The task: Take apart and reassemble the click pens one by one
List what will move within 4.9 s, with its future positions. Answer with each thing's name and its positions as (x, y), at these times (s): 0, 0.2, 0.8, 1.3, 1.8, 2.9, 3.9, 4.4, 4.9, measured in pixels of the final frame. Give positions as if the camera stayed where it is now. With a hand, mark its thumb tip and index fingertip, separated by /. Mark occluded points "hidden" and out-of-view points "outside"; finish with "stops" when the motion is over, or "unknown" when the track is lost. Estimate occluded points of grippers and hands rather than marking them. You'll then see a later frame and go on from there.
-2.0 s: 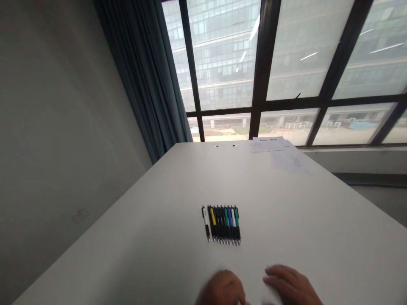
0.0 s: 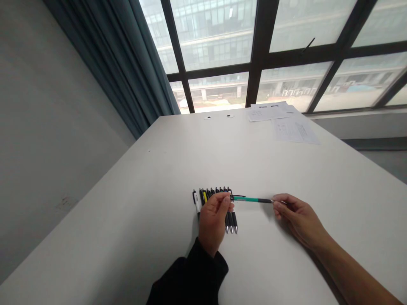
green click pen barrel with black grip: (251, 200) (251, 200) (253, 199) (254, 200) (254, 201) (255, 205) (257, 209) (256, 207) (253, 203)
left hand: (229, 197)/(230, 195) (230, 198)/(229, 197) (230, 198)/(230, 199) (230, 197)/(230, 202) (231, 197)/(231, 205) (234, 195)/(230, 214) (231, 196)/(230, 226) (234, 197)/(232, 223) (231, 196)/(231, 210)
right hand: (274, 204)/(272, 202) (275, 203)/(274, 201) (279, 203)/(277, 199) (281, 202)/(278, 202) (281, 201)/(280, 204) (281, 201)/(285, 212) (279, 199)/(287, 217) (278, 198)/(281, 213) (277, 201)/(277, 209)

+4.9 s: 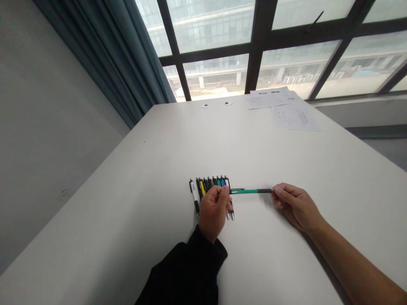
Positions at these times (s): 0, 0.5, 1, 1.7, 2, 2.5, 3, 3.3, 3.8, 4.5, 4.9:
green click pen barrel with black grip: (251, 191) (247, 189) (247, 219) (246, 226) (246, 222) (245, 218) (246, 216) (244, 217) (245, 217) stops
left hand: (228, 185)/(229, 199) (227, 185)/(230, 194) (273, 220)/(261, 235) (275, 214)/(270, 242) (274, 212)/(271, 242) (268, 208)/(265, 241) (267, 207)/(263, 242) (269, 207)/(265, 237) (270, 208)/(266, 236) (272, 208)/(269, 234) (279, 219)/(268, 222)
right hand: (274, 189)/(274, 197) (272, 190)/(271, 197) (281, 219)/(279, 231) (279, 218)/(279, 240) (277, 221)/(278, 239) (275, 223)/(278, 239) (272, 228)/(278, 233) (276, 222)/(269, 224) (277, 225)/(275, 223) (276, 220)/(269, 221) (277, 222)/(275, 220)

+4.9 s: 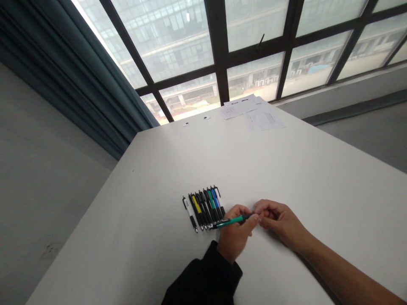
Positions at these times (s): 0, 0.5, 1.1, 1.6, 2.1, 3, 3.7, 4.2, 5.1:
green click pen barrel with black grip: (233, 220) (233, 217) (233, 217) (230, 211) (227, 210) (228, 206) (226, 211) (220, 214) (220, 214)
small silver pen tip cone: hidden hidden (259, 213) (257, 210) (264, 201) (267, 187) stops
small metal pen spring: hidden hidden hidden hidden hidden hidden (256, 209) (265, 195) (267, 190)
left hand: (257, 213)/(251, 218) (256, 213)/(251, 217) (258, 215)/(251, 214) (254, 210)/(249, 213) (252, 210)/(248, 212) (252, 210)/(247, 209) (251, 211)/(244, 210) (246, 209)/(240, 210) (246, 209)/(241, 211)
right hand: (256, 216)/(256, 215) (257, 214)/(252, 210) (260, 214)/(257, 202) (256, 214)/(257, 212) (266, 202)/(265, 202) (256, 212)/(252, 211) (259, 211)/(264, 216) (271, 198)/(270, 199) (272, 191)/(272, 192)

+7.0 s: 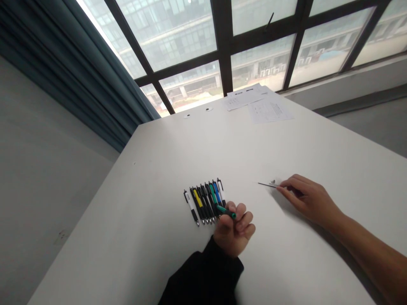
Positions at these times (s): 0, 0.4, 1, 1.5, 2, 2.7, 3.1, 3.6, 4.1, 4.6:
green click pen barrel with black grip: (226, 212) (247, 213) (265, 190) (266, 189) (267, 186) (268, 189) (265, 190) (276, 219) (260, 206) (263, 208)
thin pen ink refill: (270, 186) (270, 184) (270, 184) (270, 184) (270, 184) (270, 184) (270, 184) (270, 184) (274, 189) (281, 180)
left hand: (226, 219)/(237, 216) (265, 218)/(265, 217) (252, 199)/(262, 211) (253, 198)/(262, 213) (252, 198)/(262, 214) (252, 198)/(262, 214) (249, 198)/(253, 211) (284, 225)/(286, 224) (267, 208)/(270, 213) (269, 212)/(273, 216)
right hand: (280, 190)/(279, 192) (269, 223)/(258, 213) (283, 189)/(281, 189) (284, 194)/(285, 195) (285, 194)/(290, 192) (285, 196)/(287, 194) (284, 195)/(285, 196) (284, 196)/(275, 194) (286, 190)/(285, 192) (296, 183)/(295, 184)

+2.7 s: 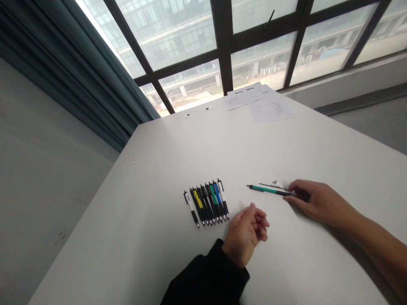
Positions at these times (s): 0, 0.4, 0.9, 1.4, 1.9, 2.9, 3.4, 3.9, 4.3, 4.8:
green click pen barrel with black grip: (269, 191) (267, 191) (278, 222) (262, 208) (264, 211) (272, 219) (276, 223) (276, 222) stops
thin pen ink refill: (272, 186) (272, 186) (272, 186) (275, 190) (283, 181) (295, 187) (298, 192) (288, 202) (288, 203) (286, 197)
left hand: (253, 201)/(263, 216) (250, 200)/(255, 213) (287, 229)/(288, 227) (269, 211)/(272, 216) (271, 215)/(275, 219) (277, 225)/(282, 227) (280, 230)/(284, 233) (281, 227)/(287, 234) (280, 227)/(285, 233) (278, 226)/(284, 230)
right hand: (287, 197)/(290, 195) (286, 197)/(287, 197) (287, 198)/(277, 195) (288, 191)/(287, 193) (299, 184)/(297, 186) (306, 174)/(305, 178) (304, 176)/(304, 180) (289, 203)/(287, 202) (291, 201)/(289, 204) (292, 204)/(280, 195)

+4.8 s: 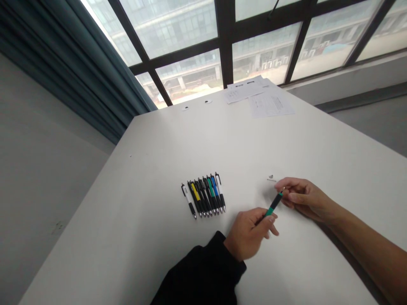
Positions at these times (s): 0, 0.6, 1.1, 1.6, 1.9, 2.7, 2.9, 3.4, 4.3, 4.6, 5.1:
small metal pen spring: (271, 180) (271, 180) (271, 180) (271, 180) (272, 182) (281, 187) (283, 188) (284, 190) (284, 195) (281, 191) (280, 190)
right hand: (288, 196)/(276, 188) (285, 192)/(284, 195) (280, 193)/(281, 197) (280, 186)/(278, 182) (277, 182)/(276, 184) (291, 185)/(289, 182) (290, 183)/(286, 181) (289, 184)/(286, 182) (283, 198)/(283, 197) (286, 186)/(281, 184) (277, 184)/(275, 184)

